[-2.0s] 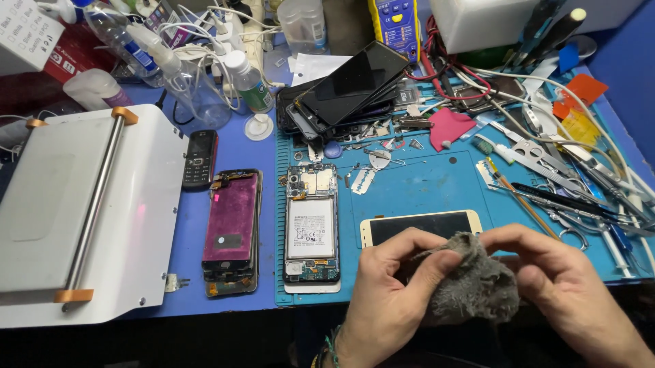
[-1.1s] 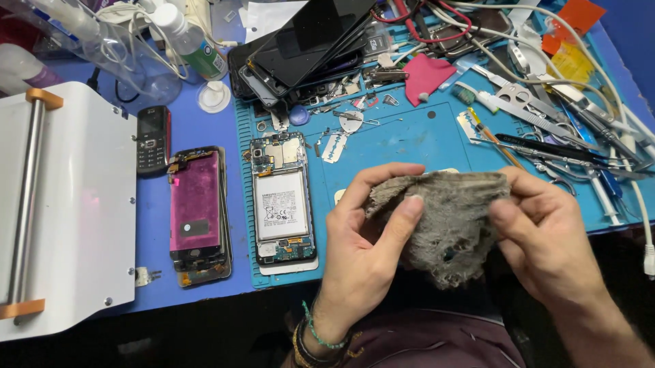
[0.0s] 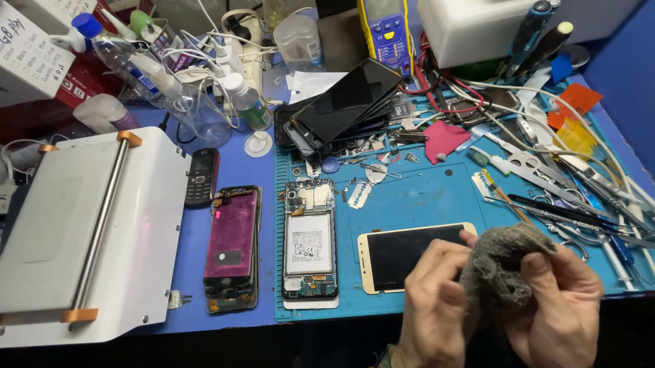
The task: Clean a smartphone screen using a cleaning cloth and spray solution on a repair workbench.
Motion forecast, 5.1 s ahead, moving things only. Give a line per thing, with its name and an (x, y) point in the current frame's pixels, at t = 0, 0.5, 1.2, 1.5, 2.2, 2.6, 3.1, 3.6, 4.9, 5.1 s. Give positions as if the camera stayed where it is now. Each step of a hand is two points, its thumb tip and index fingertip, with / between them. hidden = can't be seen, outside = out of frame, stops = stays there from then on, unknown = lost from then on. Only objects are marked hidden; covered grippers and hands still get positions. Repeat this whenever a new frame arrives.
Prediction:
grey cleaning cloth: (501, 268) (552, 253) (499, 269) (477, 231) (482, 247) (475, 220) (470, 224) (471, 225) (483, 218) (491, 229)
left hand: (455, 285)/(488, 268) (553, 354)/(540, 304) (455, 277)/(422, 223) (453, 279)/(421, 222) (452, 278)/(420, 224) (451, 279)/(420, 224) (453, 280)/(421, 225) (453, 281)/(420, 224) stops
right hand: (532, 264)/(525, 245) (556, 268)/(564, 257) (517, 308)/(486, 278) (494, 265)/(466, 235) (510, 289)/(471, 249) (496, 253)/(464, 223) (492, 254)/(461, 228) (487, 256)/(462, 233) (500, 256)/(469, 225) (505, 263)/(473, 234)

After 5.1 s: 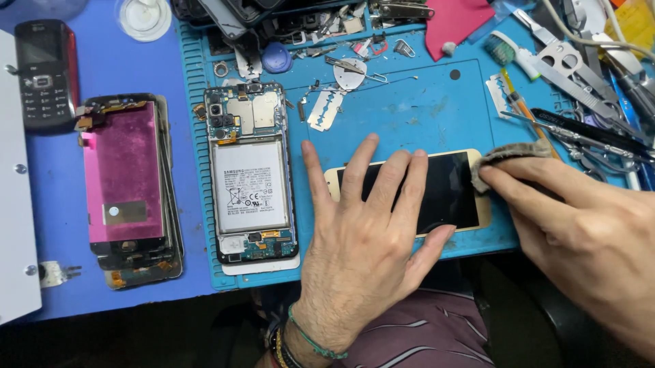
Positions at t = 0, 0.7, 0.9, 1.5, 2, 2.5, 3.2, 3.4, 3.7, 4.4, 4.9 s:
grey cleaning cloth: (507, 155) (492, 157) (507, 209) (484, 183) (497, 199) (502, 218) (497, 187) (498, 220) (517, 236) (494, 211) (462, 228)
left hand: (451, 229)/(417, 153) (451, 226)/(408, 149) (450, 228)/(409, 152) (453, 232)/(413, 154) (455, 231)/(416, 154) (454, 231)/(419, 153) (473, 273)/(413, 151) (468, 272)/(415, 150) (467, 271)/(413, 152) (468, 268)/(414, 152) (460, 253)/(419, 152)
right hand: (511, 198)/(481, 161) (499, 194)/(474, 169) (518, 248)/(497, 221) (506, 239)/(475, 190) (515, 252)/(486, 205) (534, 283)/(489, 224) (514, 231)/(485, 193) (516, 261)/(484, 218) (544, 288)/(504, 243) (515, 257)/(482, 218) (475, 266)/(450, 236)

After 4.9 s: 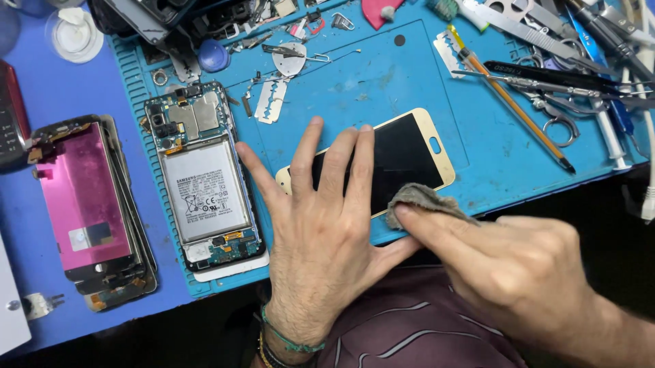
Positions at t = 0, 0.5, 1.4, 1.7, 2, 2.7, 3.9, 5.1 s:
grey cleaning cloth: (423, 200) (534, 147) (427, 170) (419, 151) (421, 127) (411, 186) (421, 178) (429, 181)
left hand: (426, 227)/(366, 130) (438, 241)/(363, 130) (434, 242)/(363, 134) (434, 245)/(365, 139) (433, 245)/(365, 137) (433, 241)/(361, 134) stops
right hand: (441, 237)/(410, 210) (527, 187)/(510, 153) (460, 215)/(415, 177) (456, 191)/(409, 158) (455, 162)/(406, 133) (445, 240)/(400, 196) (452, 223)/(410, 185) (468, 224)/(417, 189)

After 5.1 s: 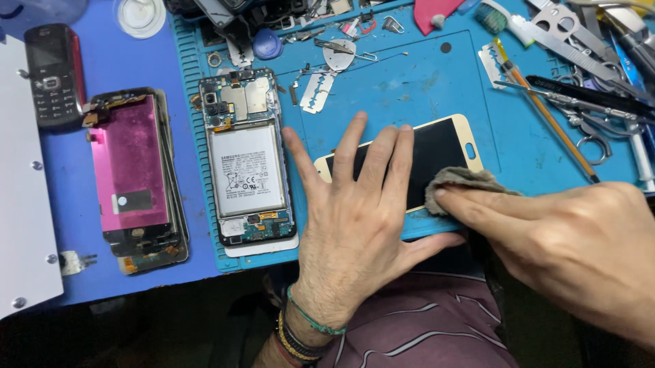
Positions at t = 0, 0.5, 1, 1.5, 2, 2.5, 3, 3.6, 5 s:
grey cleaning cloth: (461, 182) (460, 182) (449, 188) (452, 133) (448, 125) (449, 172) (436, 133) (432, 147) (428, 127)
left hand: (461, 241)/(402, 129) (460, 237)/(401, 128) (457, 236)/(399, 128) (456, 239)/(399, 128) (454, 239)/(394, 127) (444, 216)/(381, 116) (448, 218)/(380, 113) (444, 215)/(375, 106) (445, 207)/(372, 112)
right hand: (497, 229)/(448, 189) (502, 234)/(445, 189) (484, 239)/(436, 194) (482, 181)/(440, 136) (471, 170)/(429, 130) (485, 224)/(433, 179) (464, 185)/(413, 137) (460, 207)/(405, 155) (456, 173)/(407, 136)

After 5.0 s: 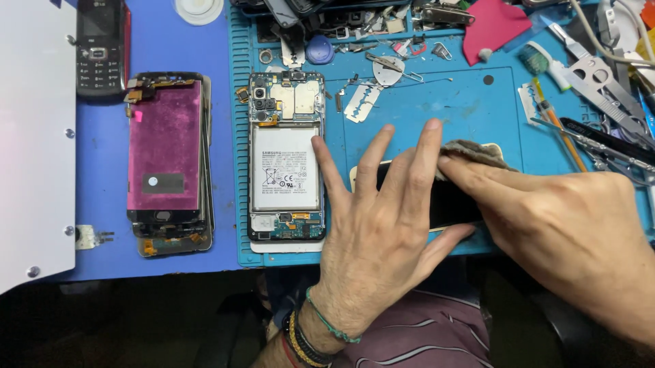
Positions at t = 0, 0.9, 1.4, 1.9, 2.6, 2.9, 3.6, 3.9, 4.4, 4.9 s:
grey cleaning cloth: (471, 153) (475, 167) (468, 151) (476, 154) (478, 172) (478, 181) (475, 149) (470, 159) (454, 197) (446, 143)
gold-framed smartphone screen: (431, 190) (433, 189) (431, 189) (432, 190) (431, 190) (434, 190) (437, 186) (447, 182) stops
left hand: (474, 233)/(429, 130) (478, 236)/(432, 129) (468, 232)/(430, 134) (471, 233)/(432, 133) (467, 232)/(431, 135) (472, 232)/(433, 136) (480, 248)/(436, 133) (440, 230)/(417, 132) (439, 235)/(392, 134) (468, 252)/(385, 151)
right hand: (491, 201)/(450, 158) (504, 212)/(462, 172) (486, 201)/(448, 151) (494, 198)/(450, 154) (504, 218)/(462, 174) (508, 228)/(466, 187) (494, 198)/(448, 150) (502, 210)/(459, 166) (486, 258)/(436, 201) (467, 194)/(432, 143)

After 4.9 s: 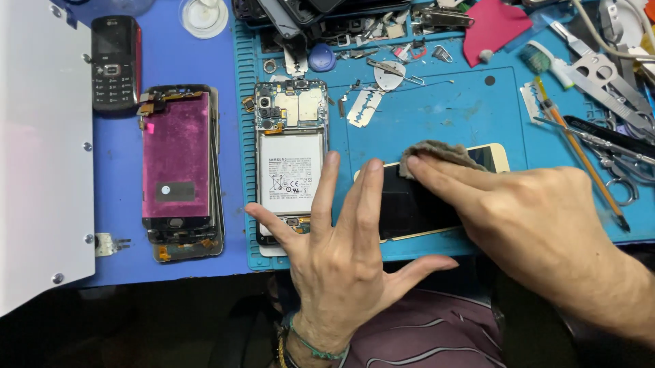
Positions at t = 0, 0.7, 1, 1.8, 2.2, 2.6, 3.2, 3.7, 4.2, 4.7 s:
grey cleaning cloth: (435, 154) (454, 172) (452, 165) (432, 243) (453, 231) (485, 225) (426, 211) (431, 218) (418, 173) (424, 222)
left hand: (460, 260)/(373, 165) (450, 250)/(372, 166) (443, 283)/(389, 172) (388, 226)/(384, 176) (370, 222)/(388, 176) (382, 223)/(392, 182) (376, 217)/(380, 177) (378, 211)/(382, 177) (380, 210)/(377, 181) (379, 207)/(382, 183)
right hand: (458, 203)/(421, 154) (484, 222)/(436, 177) (474, 211)/(432, 164) (471, 304)/(416, 248) (482, 282)/(436, 240) (522, 273)/(456, 231) (472, 256)/(417, 225) (475, 272)/(420, 233) (438, 211)/(393, 172) (457, 275)/(401, 223)

